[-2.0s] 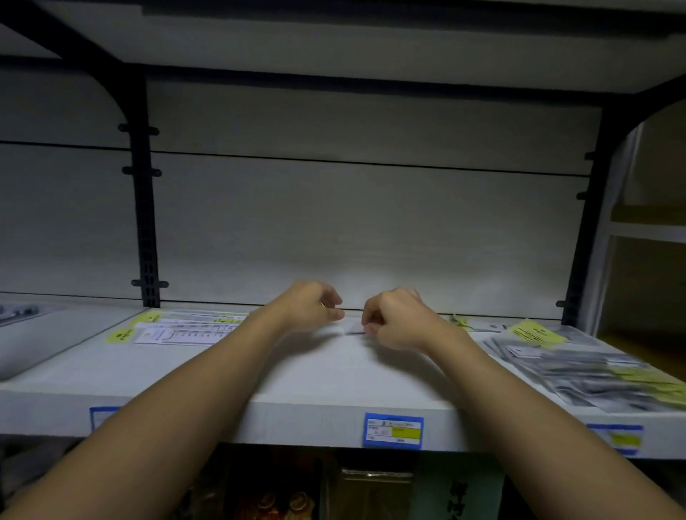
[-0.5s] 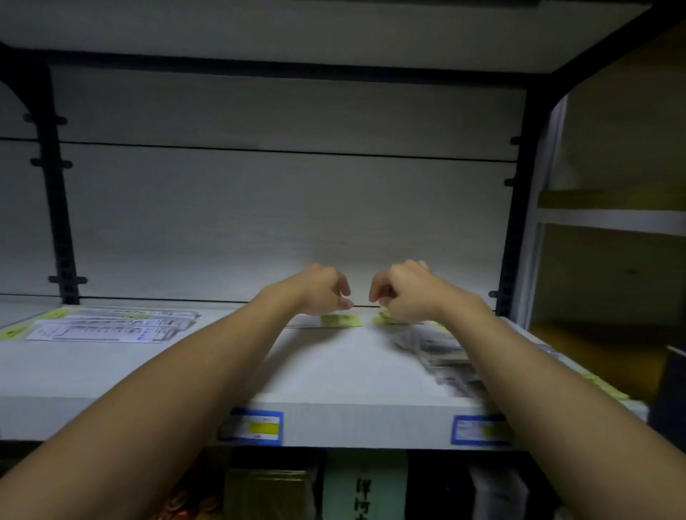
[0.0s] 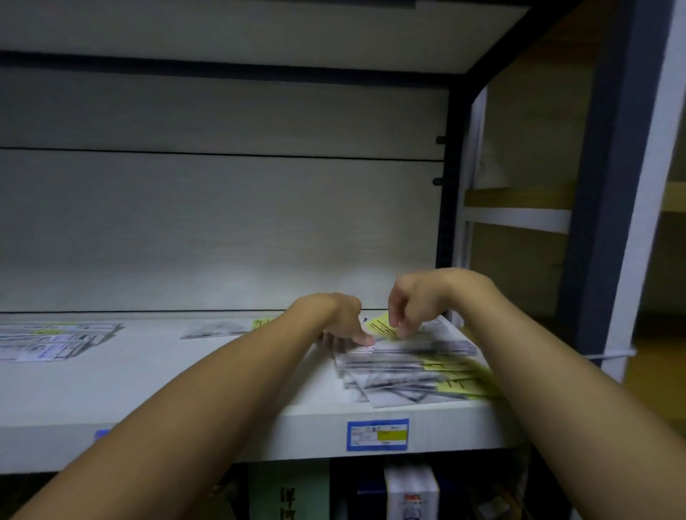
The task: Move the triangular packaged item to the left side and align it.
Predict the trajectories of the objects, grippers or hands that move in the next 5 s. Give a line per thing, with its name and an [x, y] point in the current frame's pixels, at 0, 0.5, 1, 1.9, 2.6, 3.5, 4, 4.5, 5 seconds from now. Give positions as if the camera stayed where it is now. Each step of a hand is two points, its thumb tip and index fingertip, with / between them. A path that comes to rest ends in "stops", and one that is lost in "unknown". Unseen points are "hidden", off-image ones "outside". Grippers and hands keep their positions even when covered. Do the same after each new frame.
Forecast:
triangle ruler pack with yellow header: [372, 331] [354, 327] [354, 312] [366, 293] [313, 290] [213, 305] [224, 324] [177, 332] hidden
triangle ruler pack with yellow header: [405, 361] [405, 361] [403, 364] [415, 355] [372, 311] [188, 273] [143, 276] [134, 308] [120, 319]
left hand: [375, 341]/[346, 340] [370, 314]/[345, 318] [342, 312]/[355, 294] [348, 289]/[361, 273] [315, 289]/[318, 285] [199, 301]/[205, 288] [205, 325]/[197, 313] [179, 301]/[195, 295] [175, 295]/[200, 288]
right hand: [401, 335]/[394, 329] [412, 372]/[398, 351] [388, 366]/[383, 348] [394, 366]/[395, 351] [347, 305]/[347, 302] [250, 269]/[246, 271] [229, 277]/[223, 279] [217, 304]/[214, 306] [216, 306]/[210, 299]

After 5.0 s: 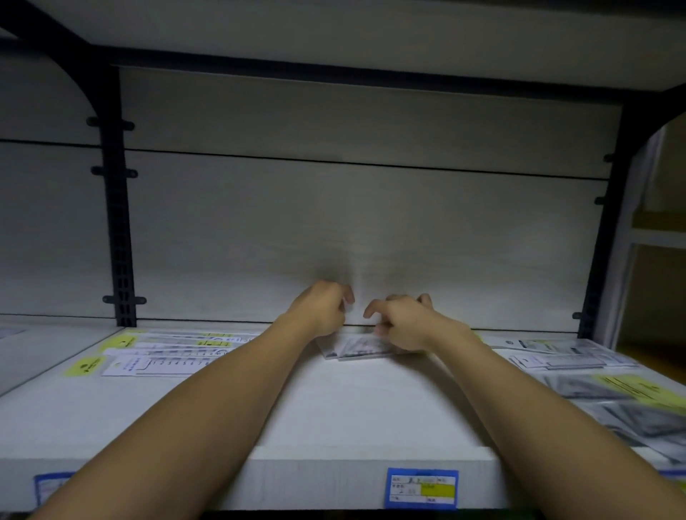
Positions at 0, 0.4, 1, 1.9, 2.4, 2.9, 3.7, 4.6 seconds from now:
triangle ruler pack with yellow header: [600, 387] [600, 387] [600, 387] [585, 381] [563, 345] [564, 330] [476, 322] [362, 326]
triangle ruler pack with yellow header: [641, 419] [641, 419] [641, 419] [641, 419] outside outside [666, 372] [483, 344]
left hand: [331, 309]/[350, 302] [362, 315]/[376, 313] [478, 317]/[483, 318] [593, 394]/[559, 369] [548, 347]/[547, 333] [549, 336]/[564, 334] [464, 321]/[484, 327] [352, 328]/[352, 314]
right hand: [380, 324]/[366, 315] [412, 335]/[397, 320] [531, 349]/[512, 343] outside/[670, 412] [671, 422]/[616, 397] [648, 392]/[625, 369] [552, 364]/[559, 352] [448, 350]/[450, 340]

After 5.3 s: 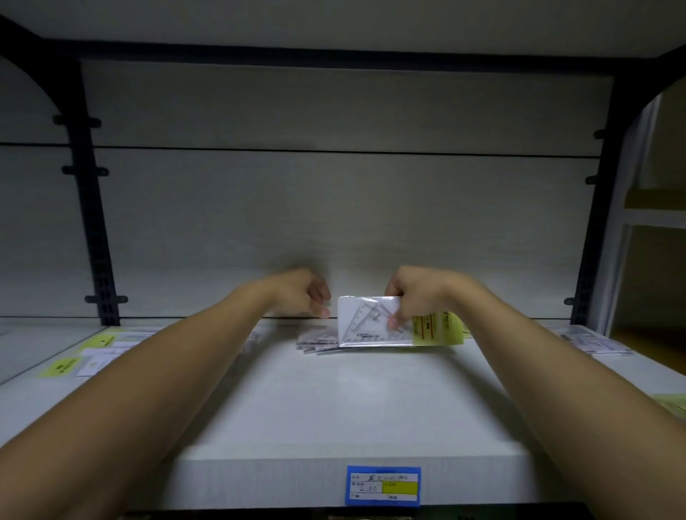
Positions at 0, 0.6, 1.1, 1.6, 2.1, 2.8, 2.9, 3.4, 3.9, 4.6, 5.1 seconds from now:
triangle ruler pack with yellow header: [400, 322] [354, 335] outside stops
triangle ruler pack with yellow header: [672, 404] [672, 404] [672, 404] [672, 404] [665, 409] [517, 331] [511, 325] [492, 312] [450, 311] [360, 306] [349, 301]
triangle ruler pack with yellow header: [648, 439] [648, 439] [648, 439] [648, 439] [648, 439] [683, 415] [676, 399] [635, 349] [587, 344] [452, 325] [435, 316]
left hand: [327, 315]/[327, 301] [307, 314]/[303, 302] [370, 320]/[366, 310] [528, 338]/[521, 329] [621, 410]/[603, 382] [495, 347]/[491, 333] [490, 341]/[489, 328] [478, 326]/[474, 312] [440, 324]/[438, 311] [352, 318]/[355, 307] [339, 308]/[342, 298]
right hand: [389, 330]/[395, 320] [359, 329]/[363, 302] [442, 331]/[429, 312] [590, 365]/[571, 353] [635, 362]/[613, 350] [659, 418]/[637, 392] [652, 407]/[624, 377] [593, 342]/[592, 331] [547, 337]/[547, 327] [436, 318]/[439, 311] [420, 312]/[423, 305]

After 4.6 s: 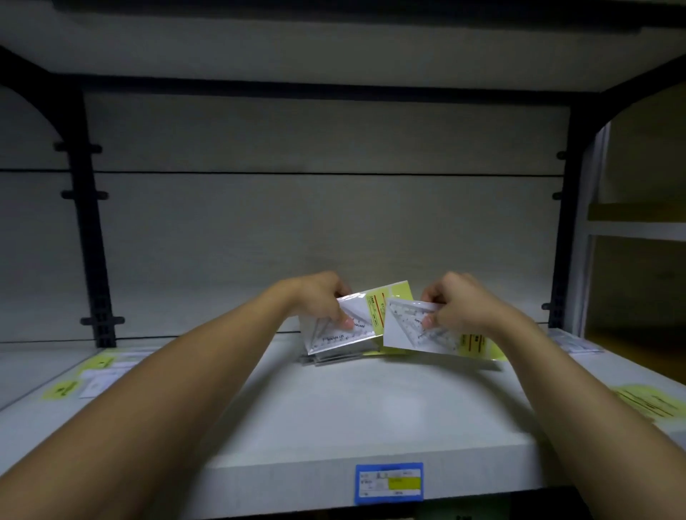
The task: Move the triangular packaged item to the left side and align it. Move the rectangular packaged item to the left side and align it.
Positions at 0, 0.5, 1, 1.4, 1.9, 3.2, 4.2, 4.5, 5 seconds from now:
triangle ruler pack with yellow header: [356, 316] [346, 312] [344, 346] [309, 344] hidden hidden hidden hidden hidden
triangle ruler pack with yellow header: [442, 330] [426, 323] [417, 332] [361, 348] stops
straight ruler pack with yellow label: hidden hidden hidden [519, 336] [519, 336] [527, 338] [523, 327] [520, 321] [469, 302]
straight ruler pack with white card: hidden hidden hidden [536, 351] [536, 351] [536, 351] [537, 354] [543, 344] [526, 329]
left hand: [348, 328]/[351, 318] [336, 320]/[338, 310] [345, 337]/[346, 309] [311, 278]/[315, 266] [335, 291]/[338, 291] [479, 340]/[484, 326] [485, 330]/[461, 330] [468, 318]/[460, 322] [423, 296]/[415, 301]
right hand: [427, 325]/[429, 318] [412, 320]/[414, 313] [401, 330]/[400, 320] [348, 346]/[345, 322] [372, 314]/[364, 310] [554, 337]/[530, 332] [544, 359]/[535, 345] [541, 349]/[547, 335] [529, 334]/[529, 327]

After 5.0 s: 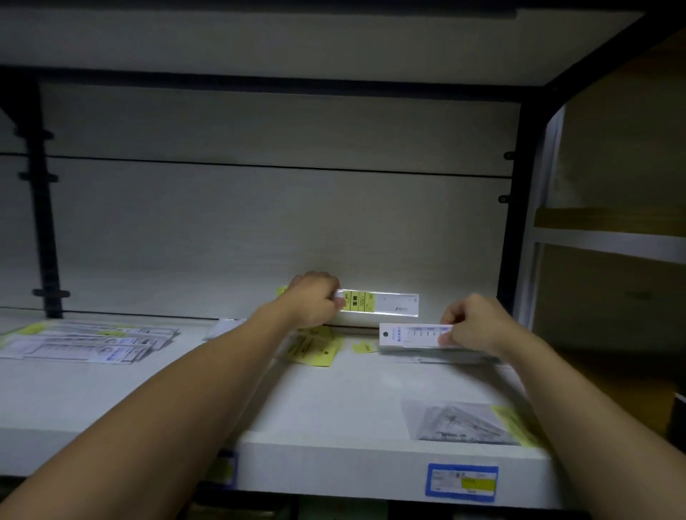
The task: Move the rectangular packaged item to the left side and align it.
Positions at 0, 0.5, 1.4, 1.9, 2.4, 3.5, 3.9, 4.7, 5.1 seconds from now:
straight ruler pack with yellow label: [359, 301] [245, 299] [203, 297] [90, 298] [34, 328] [49, 330] hidden hidden hidden
straight ruler pack with white card: [434, 337] [338, 338] [294, 328] [205, 316] [176, 304] [139, 302] [91, 331] [107, 332] [107, 332]
left hand: [340, 294]/[331, 299] [258, 297]/[253, 298] [214, 297]/[210, 297] [128, 300]/[122, 301] [82, 326]/[91, 320] [81, 330]/[85, 319] [73, 276]/[85, 280] [172, 306]/[183, 301] [242, 319]/[251, 307]
right hand: [442, 342]/[443, 335] [355, 340]/[348, 340] [306, 329]/[299, 329] [214, 318]/[207, 316] [183, 308]/[175, 307] [138, 307]/[133, 301] [86, 332]/[86, 326] [193, 322]/[175, 323] [276, 334]/[264, 334]

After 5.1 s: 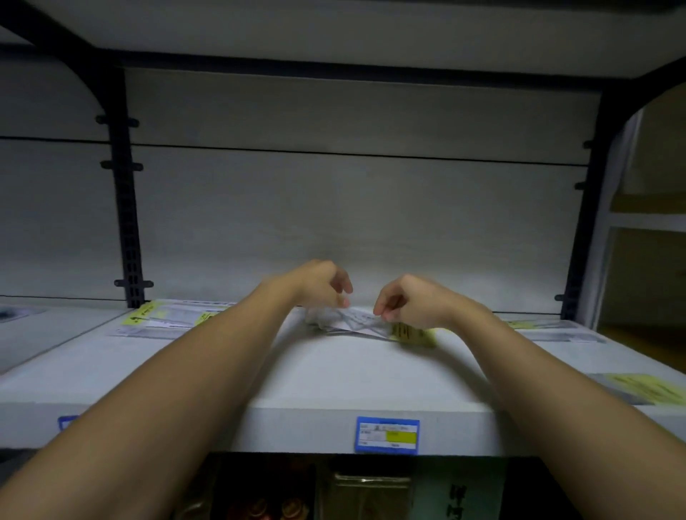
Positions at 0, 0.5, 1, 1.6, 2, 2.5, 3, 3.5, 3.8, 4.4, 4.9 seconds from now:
straight ruler pack with yellow label: [531, 325] [531, 325] [531, 325] [531, 325] [532, 311] [522, 297] [510, 289] [448, 287] [374, 290] [326, 286] [317, 290]
straight ruler pack with white card: [557, 337] [557, 337] [557, 337] [557, 337] [552, 334] [555, 330] [543, 315] [491, 309] [425, 304] [374, 302] [373, 307]
left hand: [347, 303]/[350, 292] [380, 305]/[381, 293] [401, 304]/[400, 299] [499, 326]/[495, 323] [491, 315]/[493, 310] [478, 295]/[480, 297] [467, 279]/[465, 283] [408, 281]/[409, 286] [344, 286]/[346, 290] [301, 281]/[303, 284] [288, 285]/[291, 289]
right hand: [386, 316]/[376, 316] [409, 317]/[396, 315] [463, 307]/[452, 302] [553, 343]/[548, 334] [551, 346]/[545, 326] [555, 346]/[544, 321] [546, 312]/[531, 316] [500, 306]/[490, 309] [439, 303]/[431, 305] [397, 301]/[388, 307] [394, 307]/[396, 310]

